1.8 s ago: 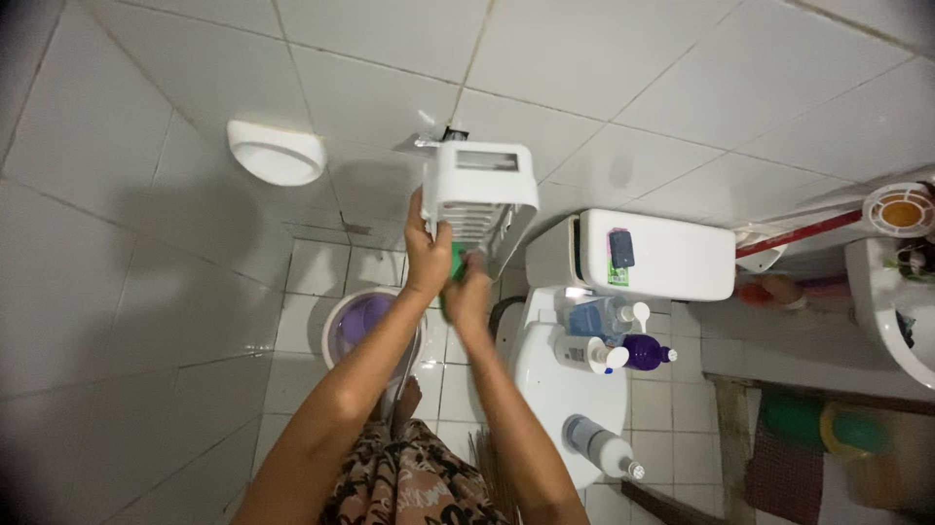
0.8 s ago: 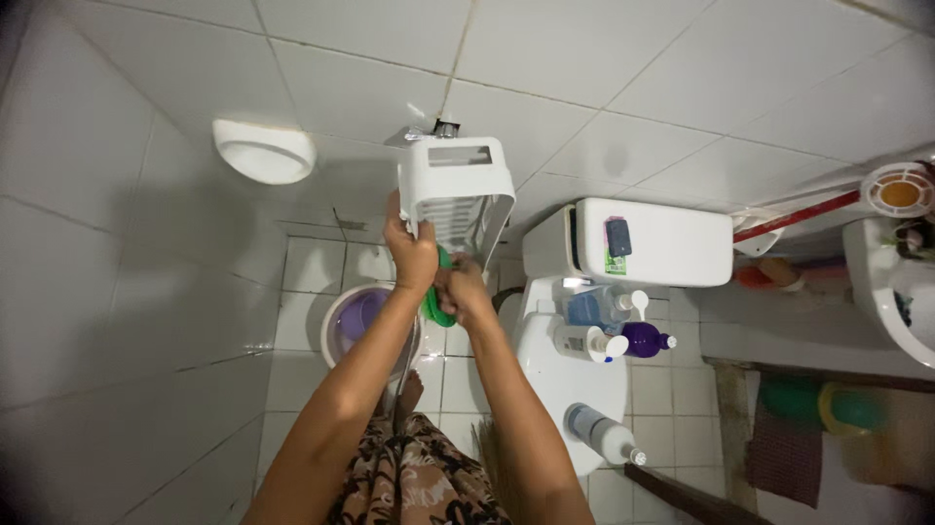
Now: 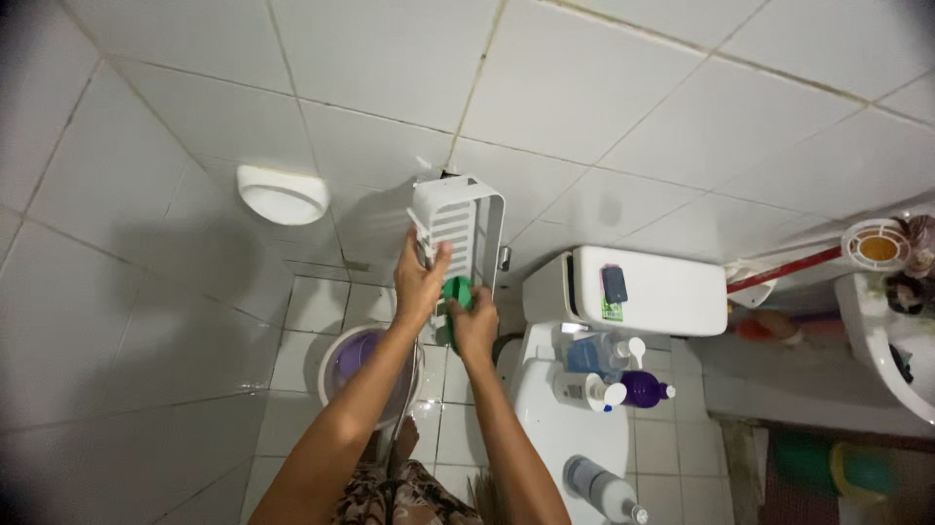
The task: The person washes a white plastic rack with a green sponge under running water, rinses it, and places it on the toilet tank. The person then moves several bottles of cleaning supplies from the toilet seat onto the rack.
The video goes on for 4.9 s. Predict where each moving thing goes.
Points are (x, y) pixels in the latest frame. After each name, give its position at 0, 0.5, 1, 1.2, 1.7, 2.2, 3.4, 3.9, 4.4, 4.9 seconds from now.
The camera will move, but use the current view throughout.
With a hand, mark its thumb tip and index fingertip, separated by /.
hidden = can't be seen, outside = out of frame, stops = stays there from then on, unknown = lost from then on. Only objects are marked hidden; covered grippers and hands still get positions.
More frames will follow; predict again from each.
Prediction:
white plastic slotted rack: (459, 241) (460, 281) (460, 304) (472, 324) (468, 322) (468, 334) (462, 279) (470, 265) (490, 242) (423, 317)
green scrub brush: (456, 302) (471, 265) (469, 271) (458, 286) (473, 292) (456, 288) (447, 305) (452, 283) (443, 308) (543, 392)
left hand: (442, 242)/(418, 226) (452, 273)/(426, 259) (455, 288)/(423, 271) (455, 298)/(432, 285) (460, 301)/(427, 284) (451, 302)/(437, 288) (421, 266)/(447, 265) (428, 246)/(455, 260) (485, 252)/(451, 216) (421, 310)/(395, 285)
right hand: (455, 303)/(470, 296) (456, 280)/(466, 274) (455, 281)/(461, 274) (453, 278)/(461, 267) (472, 283)/(474, 283) (453, 291)/(453, 282) (445, 305)/(453, 296) (447, 297)/(457, 283) (429, 320)/(435, 304) (520, 398)/(530, 394)

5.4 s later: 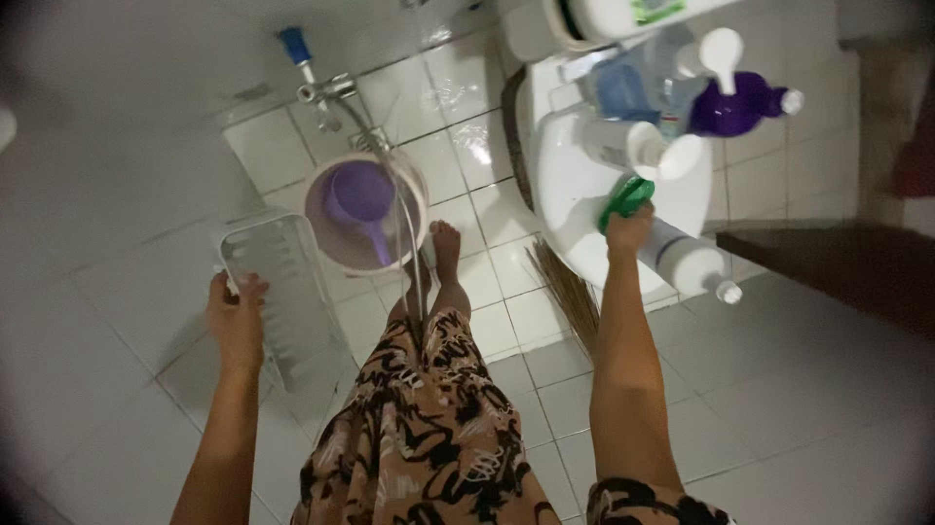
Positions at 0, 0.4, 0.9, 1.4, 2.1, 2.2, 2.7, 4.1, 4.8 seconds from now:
white plastic slotted rack: (280, 306) (358, 256) (416, 235) (450, 242) (425, 189) (415, 195) (402, 173) (413, 174) (451, 193)
green scrub brush: (627, 203) (588, 230) stops
flexible water hose with black tip: (408, 226) (408, 226) (408, 226) (408, 226) (440, 265) (435, 268) (457, 257) (456, 219) (388, 154)
left hand: (252, 271)/(240, 268) (347, 255)/(315, 241) (399, 223)/(398, 209) (430, 242)/(439, 215) (414, 189)/(398, 176) (403, 194)/(390, 183) (384, 181)/(366, 146) (457, 201)/(492, 174) (443, 181)/(425, 138)
right hand: (620, 211)/(655, 197) (423, 258)/(419, 253) (384, 238)/(380, 236) (424, 293)/(422, 299) (415, 309)/(415, 314) (415, 307)/(417, 313) (424, 276)/(428, 266) (428, 331)/(413, 281) (421, 276)/(416, 237)

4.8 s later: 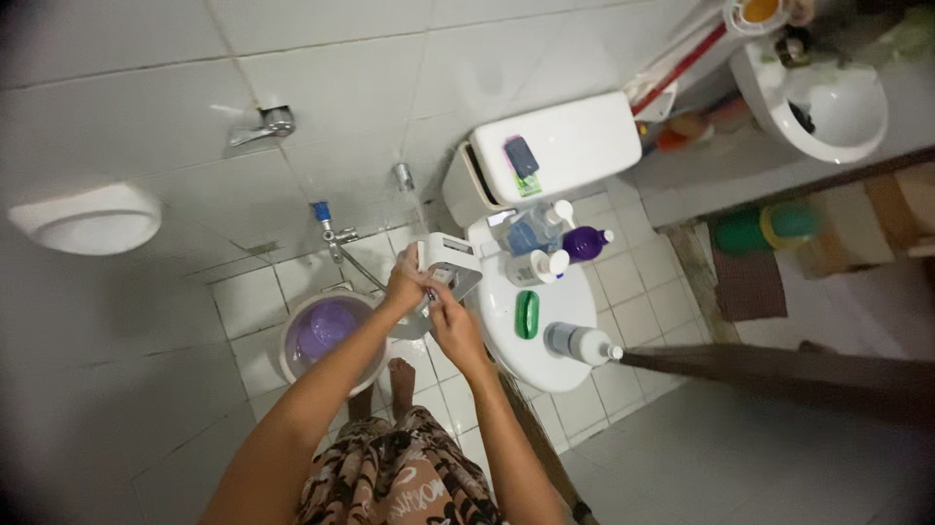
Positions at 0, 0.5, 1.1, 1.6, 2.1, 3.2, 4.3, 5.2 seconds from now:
white plastic slotted rack: (438, 277) (433, 276) (416, 255) (439, 275) (420, 266) (405, 243) (603, 147) (596, 142)
flexible water hose with black tip: (377, 280) (440, 347) (422, 308) (417, 317) (419, 317) (429, 305) (464, 301) (463, 307)
left hand: (433, 269)/(420, 243) (415, 252)/(401, 237) (380, 263)/(391, 262) (411, 270)/(407, 277) (389, 274)/(390, 273) (415, 259)/(408, 230) (624, 116)/(596, 114) (511, 224)/(501, 213)
right hand: (432, 305)/(428, 281) (459, 309)/(461, 287) (440, 323)/(437, 300) (429, 330)/(421, 311) (436, 323)/(435, 301) (458, 297)/(458, 274) (478, 272)/(474, 255) (480, 268)/(477, 256)

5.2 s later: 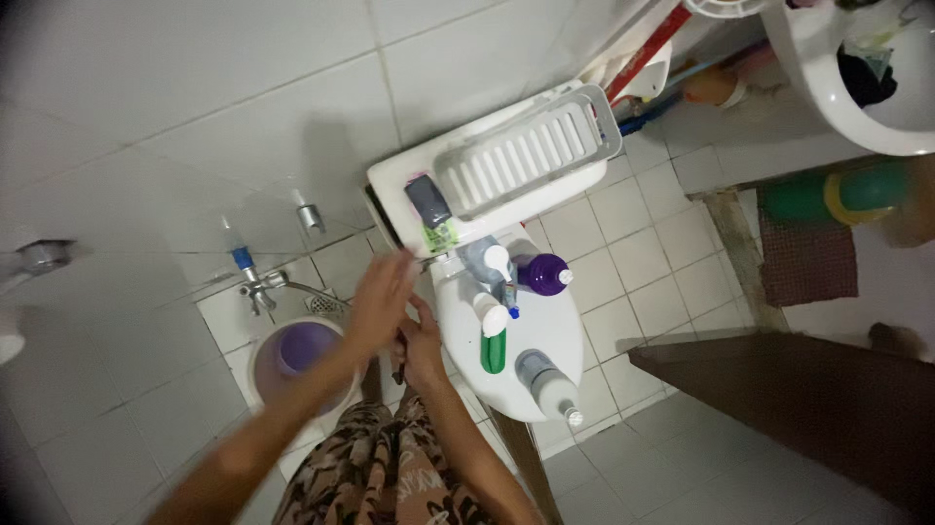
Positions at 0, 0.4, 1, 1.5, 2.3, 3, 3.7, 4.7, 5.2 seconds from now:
flexible water hose with black tip: (396, 350) (336, 351) (300, 384) (319, 385) (302, 340) (290, 376) (257, 404) (282, 368) (298, 397)
left hand: (412, 275)/(407, 256) (338, 369)/(353, 385) (299, 395)/(321, 402) (306, 400)/(327, 393) (303, 326)/(309, 319) (285, 289)/(302, 300) (281, 292)/(272, 296) (282, 367)/(302, 370) (289, 410)/(301, 416)
right hand: (399, 314)/(403, 294) (355, 294)/(346, 287) (340, 286)/(338, 292) (345, 291)/(350, 307) (306, 364)/(310, 358) (289, 396)/(295, 372) (274, 436)/(282, 431) (287, 395)/(291, 386) (339, 337)/(328, 337)

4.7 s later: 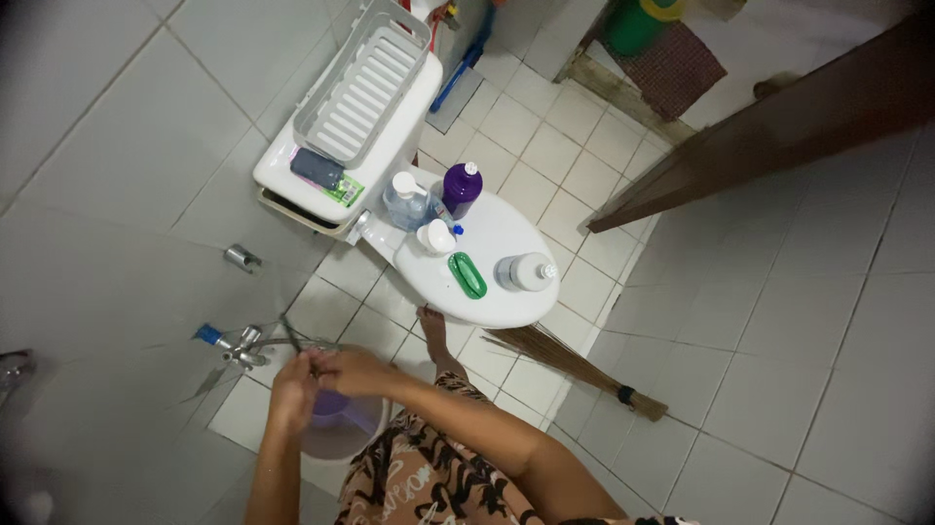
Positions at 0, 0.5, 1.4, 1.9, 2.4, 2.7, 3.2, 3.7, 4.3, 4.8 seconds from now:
flexible water hose with black tip: (304, 356) (331, 376) (320, 403) (297, 410) (318, 414) (307, 413) (314, 346) (323, 349) (344, 325) (338, 331)
white pump bottle: (432, 238) (432, 238) (432, 238) (432, 238) (432, 238) (432, 238) (432, 238) (401, 235) (418, 243) (422, 232)
left hand: (304, 355)/(323, 353) (327, 388)/(342, 392) (349, 400)/(348, 409) (359, 373)/(358, 386) (365, 378)/(364, 390) (352, 381)/(351, 393) (333, 353)/(342, 355) (339, 338)/(349, 337) (355, 323)/(359, 321) (341, 332)/(346, 336)
right hand: (318, 373)/(320, 369) (345, 316)/(335, 321) (403, 345)/(402, 347) (502, 358)/(503, 362) (464, 339)/(465, 342) (450, 329)/(450, 332) (355, 299)/(349, 301) (404, 247)/(413, 228) (403, 228)/(416, 229) (406, 227)/(427, 202)

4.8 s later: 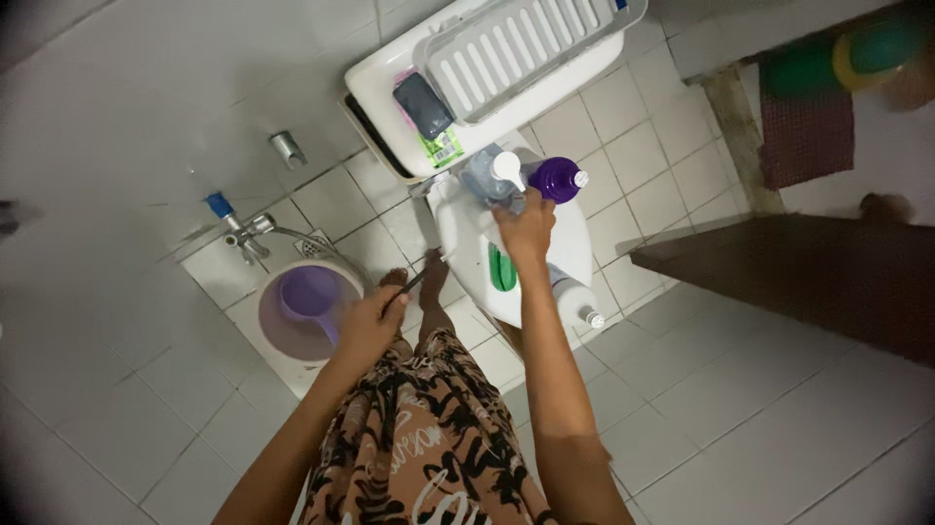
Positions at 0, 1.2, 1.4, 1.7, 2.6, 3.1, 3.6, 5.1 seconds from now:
flexible water hose with black tip: (400, 293) (395, 309) (421, 310) (411, 296) (374, 282) stops
white pump bottle: (514, 222) (505, 243) (501, 235) (495, 229) (548, 23) (526, 30) stops
left hand: (407, 298)/(404, 299) (412, 305)/(405, 305) (432, 313)/(428, 314) (417, 300)/(416, 301) (382, 289)/(380, 291) stops
right hand: (498, 208)/(528, 190) (507, 246)/(515, 241) (496, 242)/(508, 231) (491, 237)/(505, 227) outside outside outside (563, 14)/outside

